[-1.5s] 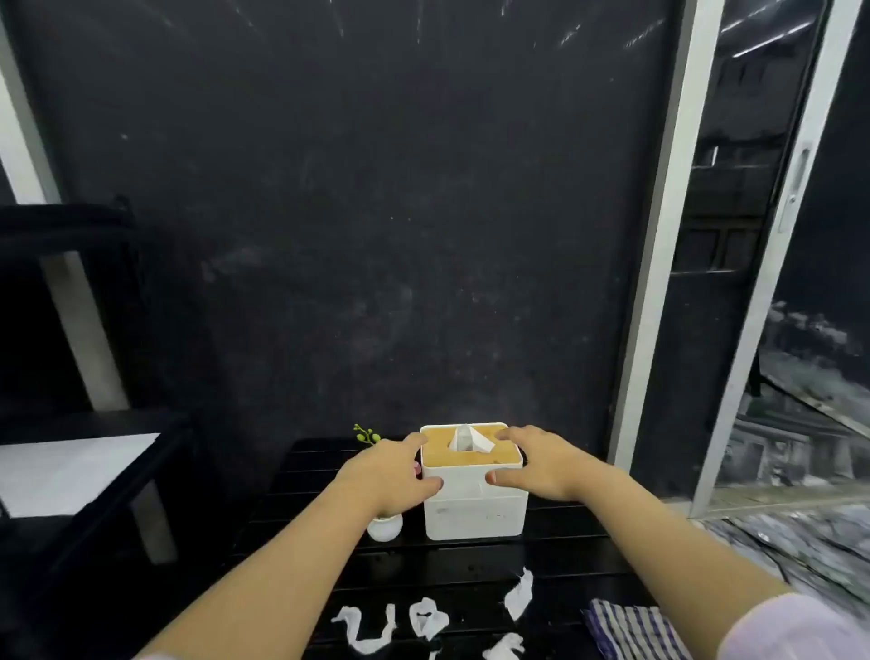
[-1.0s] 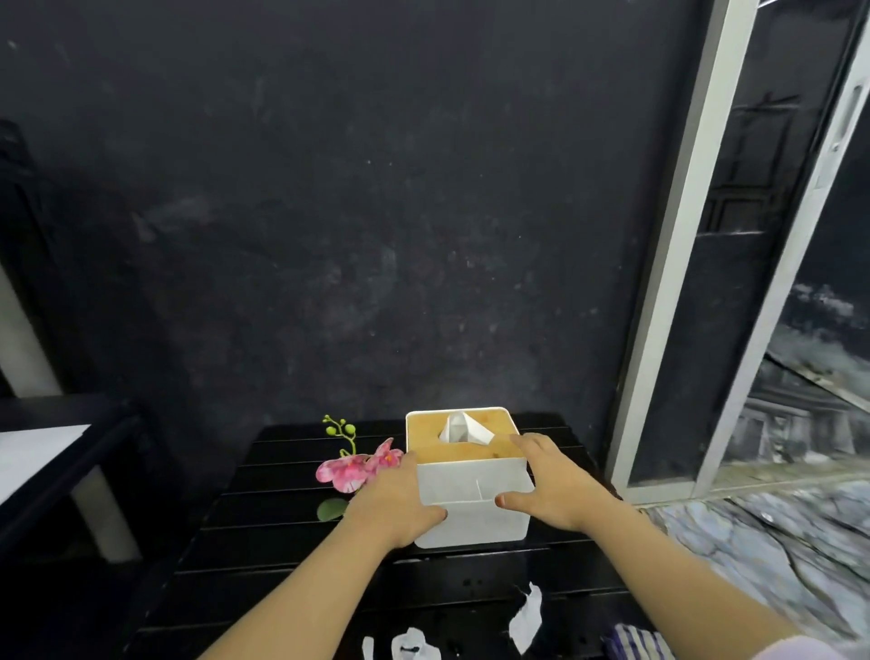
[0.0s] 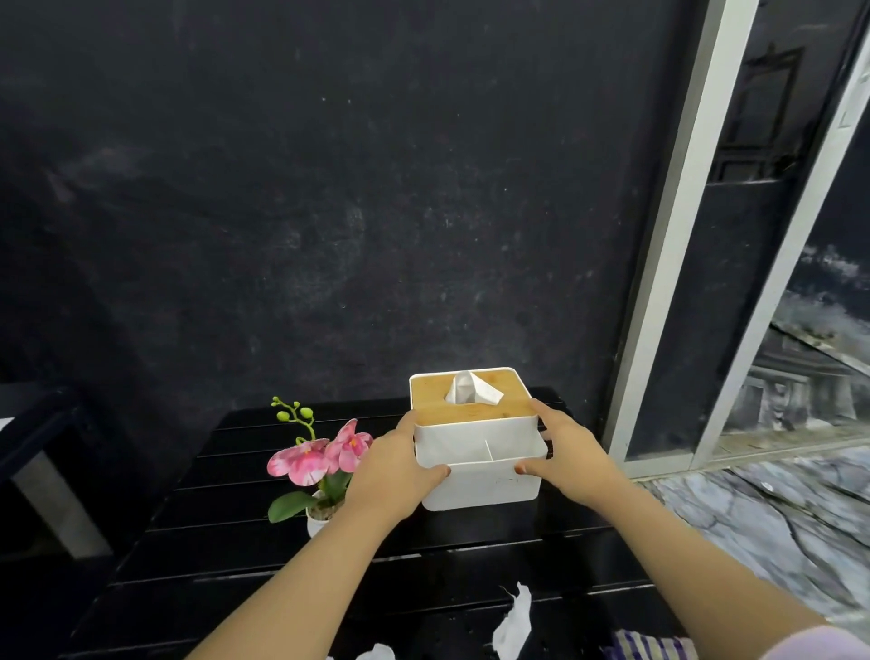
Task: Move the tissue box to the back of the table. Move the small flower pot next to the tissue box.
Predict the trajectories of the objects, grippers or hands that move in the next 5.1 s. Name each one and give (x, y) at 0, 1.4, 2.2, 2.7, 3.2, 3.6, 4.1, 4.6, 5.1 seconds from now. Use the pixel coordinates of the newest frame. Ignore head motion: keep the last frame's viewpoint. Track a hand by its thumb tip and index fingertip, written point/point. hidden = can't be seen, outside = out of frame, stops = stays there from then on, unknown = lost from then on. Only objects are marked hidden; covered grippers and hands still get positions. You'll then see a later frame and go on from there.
white tissue box with wooden lid: (477, 438) (473, 390) stops
small white pot with pink orchid: (325, 499) (325, 499) (325, 499) (325, 499) (325, 499) (329, 476) (336, 468) (366, 421) (383, 403)
left hand: (448, 459)/(428, 407) (445, 407)/(431, 372) (441, 517)/(422, 469) (415, 541)/(394, 490) (355, 527)/(310, 495) (353, 496)/(313, 489) (353, 485)/(329, 479) (385, 434)/(371, 436) (398, 414)/(384, 420)
right hand: (506, 459)/(515, 401) (501, 406)/(508, 361) (450, 521)/(464, 469) (451, 522)/(462, 477) stops

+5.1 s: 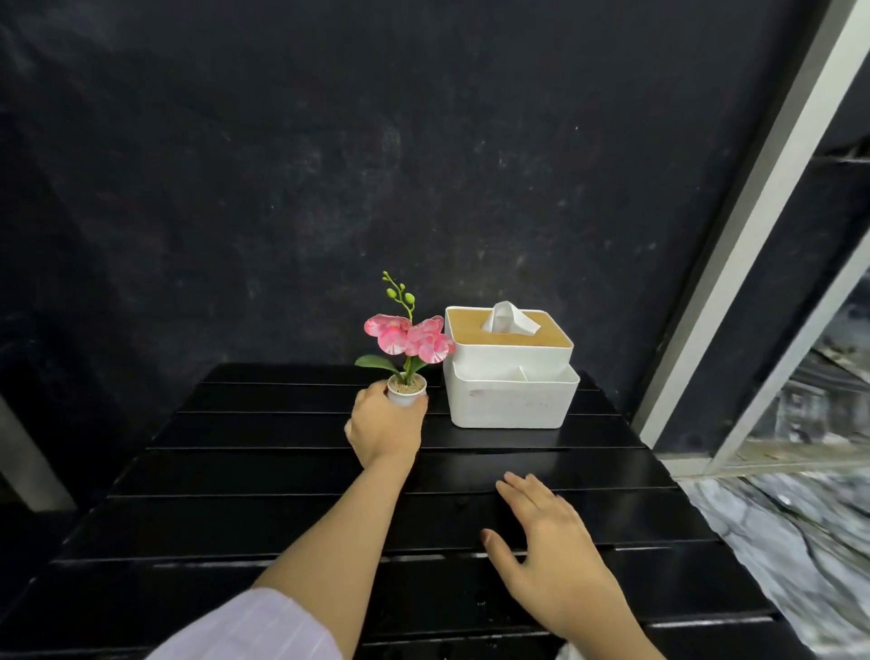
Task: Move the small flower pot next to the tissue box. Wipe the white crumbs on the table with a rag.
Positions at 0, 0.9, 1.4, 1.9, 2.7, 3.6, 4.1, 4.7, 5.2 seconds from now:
purple and white striped rag: outside outside outside outside outside outside outside outside (688, 651)
left hand: (422, 385)/(402, 390) (422, 396)/(397, 383) (364, 503)/(356, 459) outside/(137, 637) outside outside outside outside outside/(109, 650)
right hand: (486, 526)/(492, 464) (484, 518)/(497, 465) (491, 515)/(498, 478) outside outside outside outside outside outside

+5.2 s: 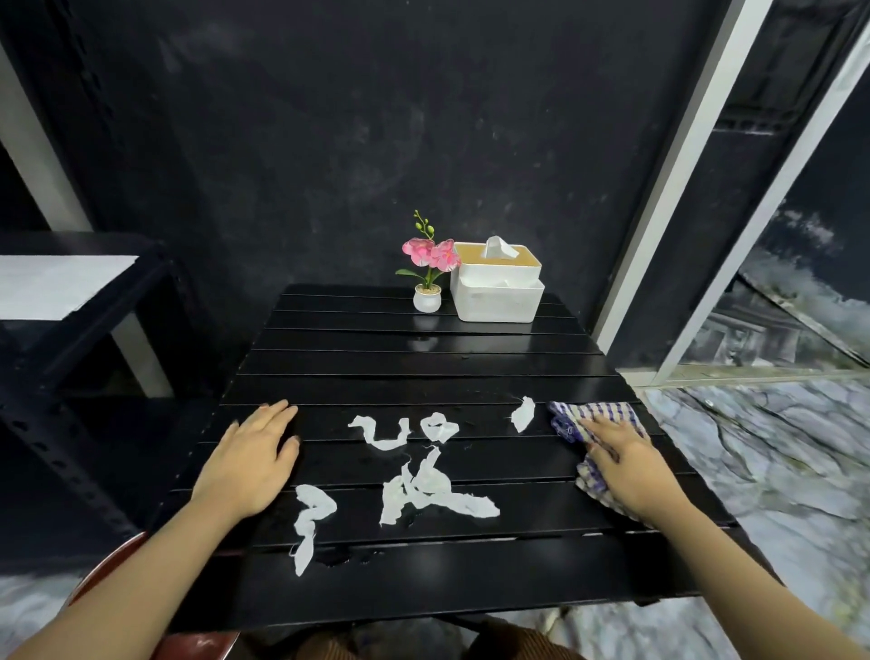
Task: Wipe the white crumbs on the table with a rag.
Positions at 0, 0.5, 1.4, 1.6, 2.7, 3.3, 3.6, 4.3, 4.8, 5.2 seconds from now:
purple and white striped rag: (601, 449) (514, 431) (544, 435) (607, 429) (424, 424) (570, 415) (561, 401) (387, 406) (359, 426) (437, 425)
U-shaped white tissue scrap: (382, 440) (382, 440) (382, 440) (382, 440) (382, 440) (382, 440) (382, 440) (382, 440) (342, 456) (344, 455)
crumpled white tissue scrap: (439, 427) (438, 427) (382, 447) (382, 447) (382, 447) (382, 447) (382, 447) (382, 447) (376, 467) (379, 464)
pointed white tissue scrap: (522, 414) (464, 420) (414, 462) (414, 462) (414, 462) hidden hidden hidden hidden hidden
left hand: (294, 434)/(293, 398) (294, 433)/(292, 397) (294, 412)/(295, 385) (299, 392)/(300, 366) (301, 393)/(299, 366) (296, 376)/(296, 351) (298, 378)/(296, 353) (297, 379)/(295, 352) (297, 380)/(295, 354) (292, 394)/(293, 366)
right hand: (591, 447)/(580, 421) (506, 429)/(491, 402) (548, 394)/(531, 381) (621, 386)/(609, 376) (423, 408)/(399, 387) (566, 370)/(547, 362) (541, 372)/(532, 362) (378, 388)/(358, 375) (356, 410)/(328, 404) (424, 381)/(400, 370)

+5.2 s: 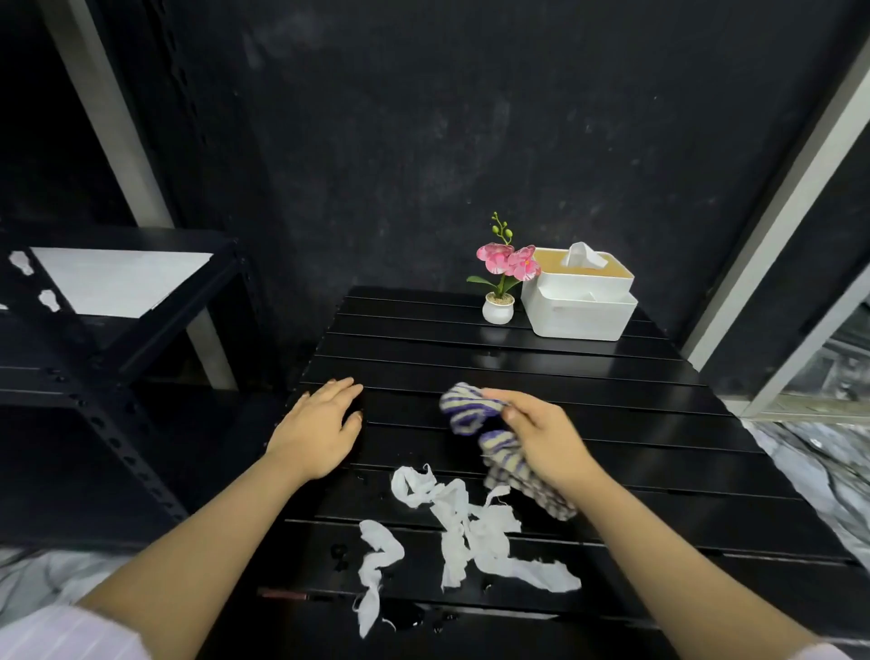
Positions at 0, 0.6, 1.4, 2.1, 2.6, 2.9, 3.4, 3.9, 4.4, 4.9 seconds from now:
purple and white striped rag: (500, 446) (588, 479) (416, 457) (705, 566) (609, 572) (485, 553) (419, 537) (613, 584) (757, 608) (496, 561)
U-shaped white tissue scrap: (412, 486) (412, 486) (381, 489) (383, 490) (383, 490) (383, 490) (365, 492) stops
long white tissue strip: (533, 572) (533, 572) (449, 567) (468, 562) (468, 562) (438, 555) (423, 557) (408, 560) stops
small white tissue scrap: (454, 558) (454, 558) (394, 606) outside stops
twisted white tissue strip: (377, 565) (377, 565) (355, 575) (353, 573) (353, 573) (353, 573) (326, 579) (316, 571) stops
left hand: (357, 410)/(358, 377) (340, 450)/(340, 410) (340, 447)/(341, 407) (317, 500)/(319, 448) (316, 514)/(318, 460) (316, 515)/(317, 460) (315, 513)/(316, 462) (291, 529)/(295, 474) (274, 553)/(280, 491) (275, 549)/(279, 487)
right hand: (504, 409)/(477, 393) (592, 478)/(569, 452) (430, 475)/(403, 437) (722, 524)/(687, 493) (622, 594)/(598, 547) (460, 588)/(474, 516) (392, 579)/(412, 497) (647, 553)/(619, 519) (761, 620)/(730, 568) (495, 571)/(487, 507)

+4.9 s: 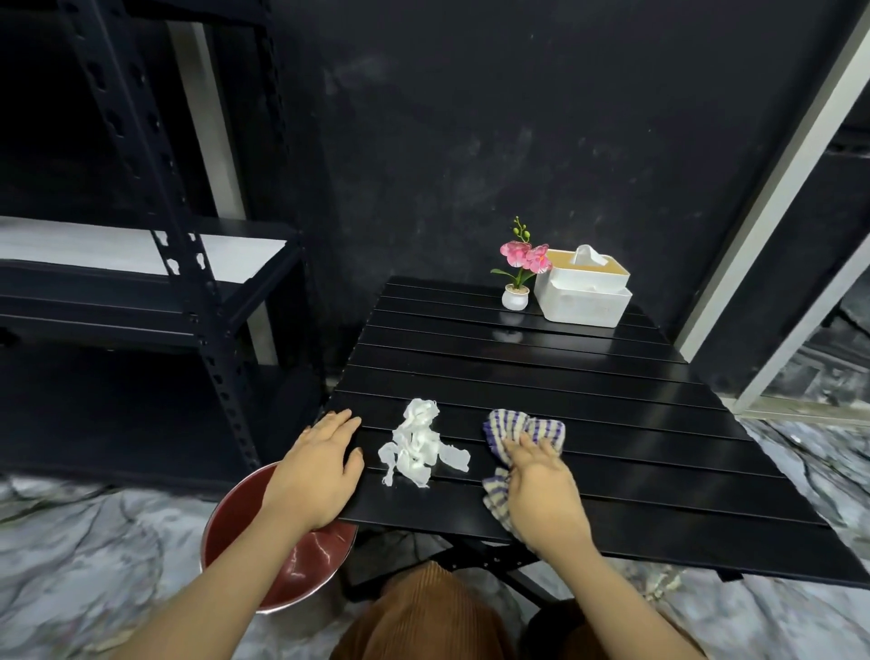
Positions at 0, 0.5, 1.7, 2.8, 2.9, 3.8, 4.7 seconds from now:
purple and white striped rag: (517, 459) (450, 447) (331, 437) (440, 449) (439, 434) (441, 384) (414, 392)
left hand: (360, 440)/(358, 403) (358, 440)/(357, 404) (279, 425)/(272, 389) (378, 439)/(369, 401) stops
right hand: (516, 462)/(510, 424) (439, 461)/(442, 419) (361, 402)/(341, 383) (448, 442)/(440, 417) (443, 429)/(440, 400) (446, 379)/(439, 361) (423, 392)/(409, 369)

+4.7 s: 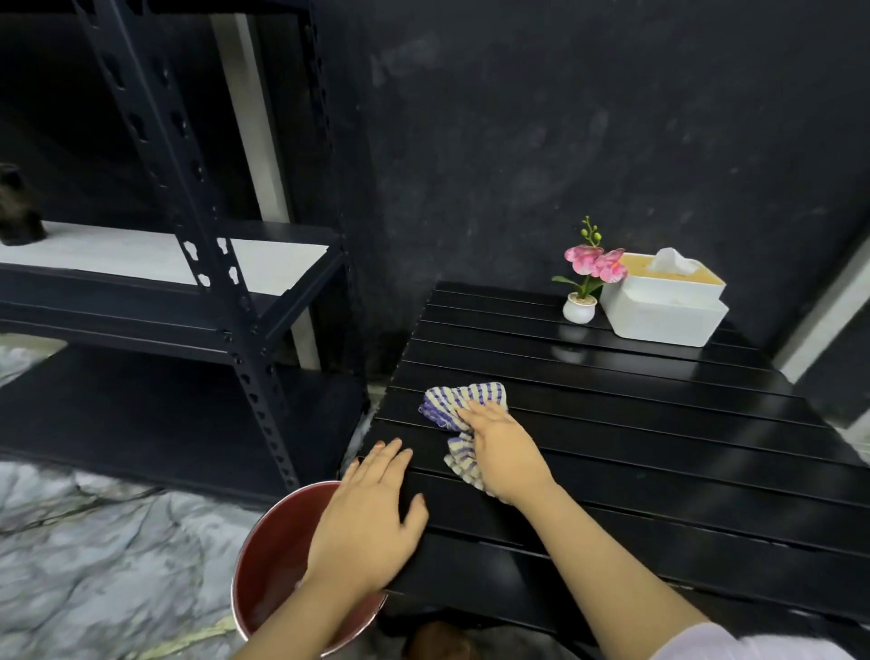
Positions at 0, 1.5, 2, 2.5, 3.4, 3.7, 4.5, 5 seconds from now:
purple and white striped rag: (465, 426) (628, 505) (513, 488) (757, 554) (567, 499) (695, 549) (655, 421) (517, 426)
left hand: (419, 494)/(413, 433) (449, 470)/(434, 421) (449, 471)/(434, 422) (450, 472)/(437, 424) (450, 472)/(437, 423) (444, 442)/(431, 400) (447, 423)/(437, 382) (446, 425)/(434, 384)
right hand: (476, 428)/(460, 398) (642, 501)/(625, 454) (525, 498)/(505, 458) (773, 553)/(751, 520) (586, 501)/(563, 450) (687, 591)/(680, 561) (659, 429)/(648, 415) (525, 432)/(514, 396)

